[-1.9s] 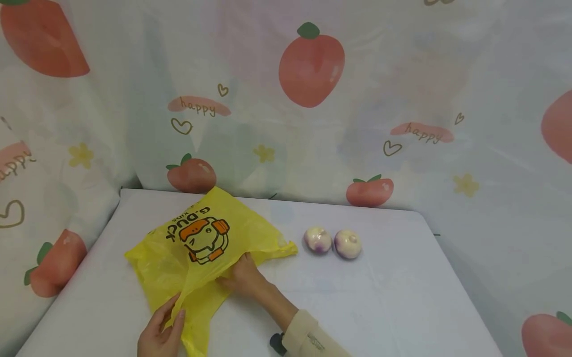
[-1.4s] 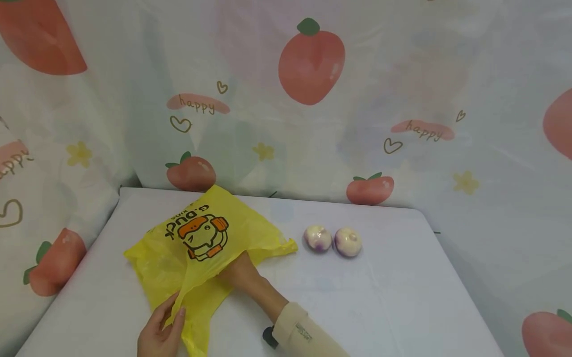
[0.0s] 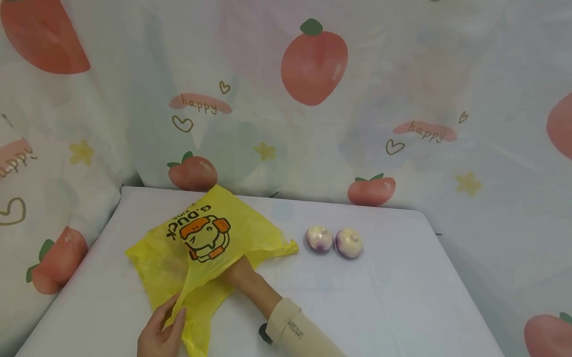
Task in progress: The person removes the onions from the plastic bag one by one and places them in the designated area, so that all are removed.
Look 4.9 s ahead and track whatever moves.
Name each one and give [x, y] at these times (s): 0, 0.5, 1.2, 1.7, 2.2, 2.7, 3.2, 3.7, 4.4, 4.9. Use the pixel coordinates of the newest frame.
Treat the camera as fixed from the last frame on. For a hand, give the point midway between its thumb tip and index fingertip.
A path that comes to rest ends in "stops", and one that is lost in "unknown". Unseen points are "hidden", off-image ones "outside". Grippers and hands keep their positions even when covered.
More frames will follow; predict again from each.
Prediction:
white and purple onion: hidden hidden [222, 276] [230, 275] [238, 274] [251, 276] [269, 283] [290, 274] [326, 246] [360, 237]
right hand: [222, 257] [219, 260] [224, 269] [240, 264] [250, 272] [264, 276] [282, 282] [303, 273] [341, 249] [374, 238]

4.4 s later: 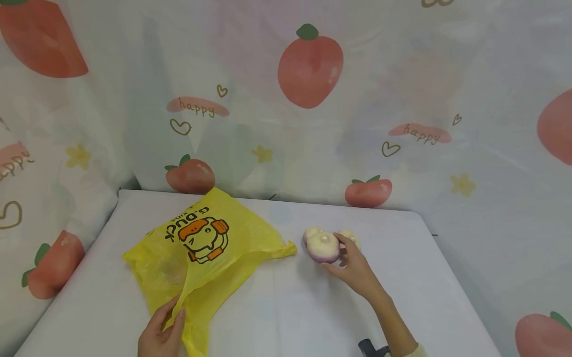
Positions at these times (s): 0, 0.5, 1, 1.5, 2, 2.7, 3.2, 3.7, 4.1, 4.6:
white and purple onion: [324, 247] [357, 237] [378, 241] [376, 247] stops
right hand: [338, 249] [371, 238] [390, 243] [391, 250] [391, 249] [392, 244] [358, 238] [307, 251] [275, 271] [251, 283]

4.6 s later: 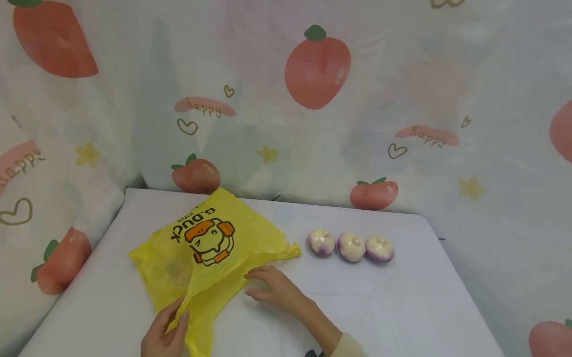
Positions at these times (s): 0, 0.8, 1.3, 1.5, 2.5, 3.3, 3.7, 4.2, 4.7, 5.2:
white and purple onion: hidden hidden hidden hidden hidden [241, 268] [249, 268] [263, 272] [281, 271] [302, 267]
right hand: [256, 284] [238, 268] [230, 260] [231, 259] [226, 263] [242, 262] [255, 265] [272, 271] [291, 269] [312, 267]

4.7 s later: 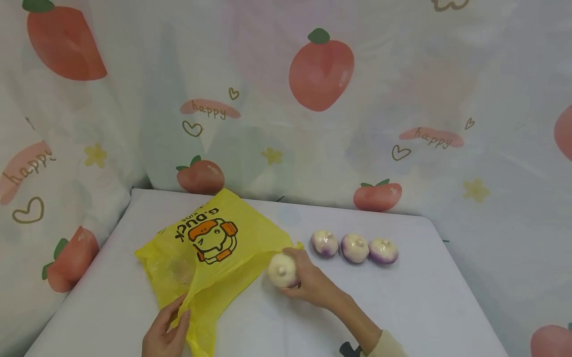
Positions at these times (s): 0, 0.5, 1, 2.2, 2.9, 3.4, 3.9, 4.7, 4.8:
white and purple onion: [283, 271] [304, 267] [327, 259] [407, 244] [425, 251] [419, 259] stops
right hand: [293, 269] [314, 267] [341, 260] [422, 245] [440, 254] [436, 263] stops

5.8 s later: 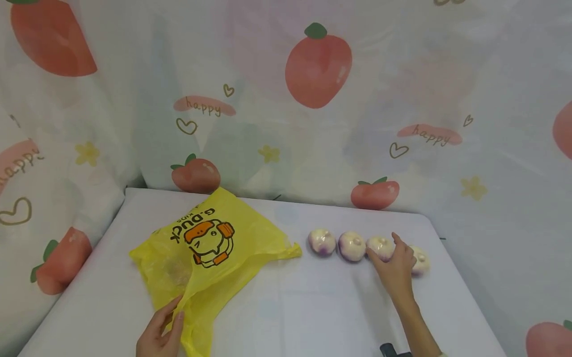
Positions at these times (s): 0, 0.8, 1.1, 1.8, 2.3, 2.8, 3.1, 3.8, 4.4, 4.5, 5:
right hand: [390, 241] [328, 249] [311, 258] [288, 276] [271, 280] [254, 283] [242, 277] [225, 270] [207, 277] [206, 278] [199, 282]

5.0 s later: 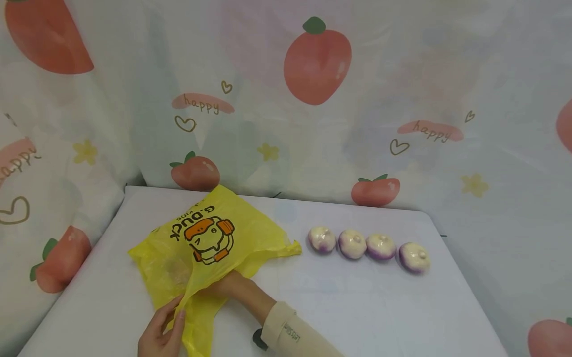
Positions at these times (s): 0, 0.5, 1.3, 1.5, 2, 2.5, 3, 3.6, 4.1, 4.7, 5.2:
white and purple onion: hidden hidden hidden hidden [217, 282] [223, 278] [230, 274] [238, 269] [246, 269] [266, 271] [289, 272]
right hand: [199, 280] [199, 283] [202, 283] [198, 279] [214, 276] [217, 268] [225, 262] [241, 259] [252, 263] [275, 269] [297, 270]

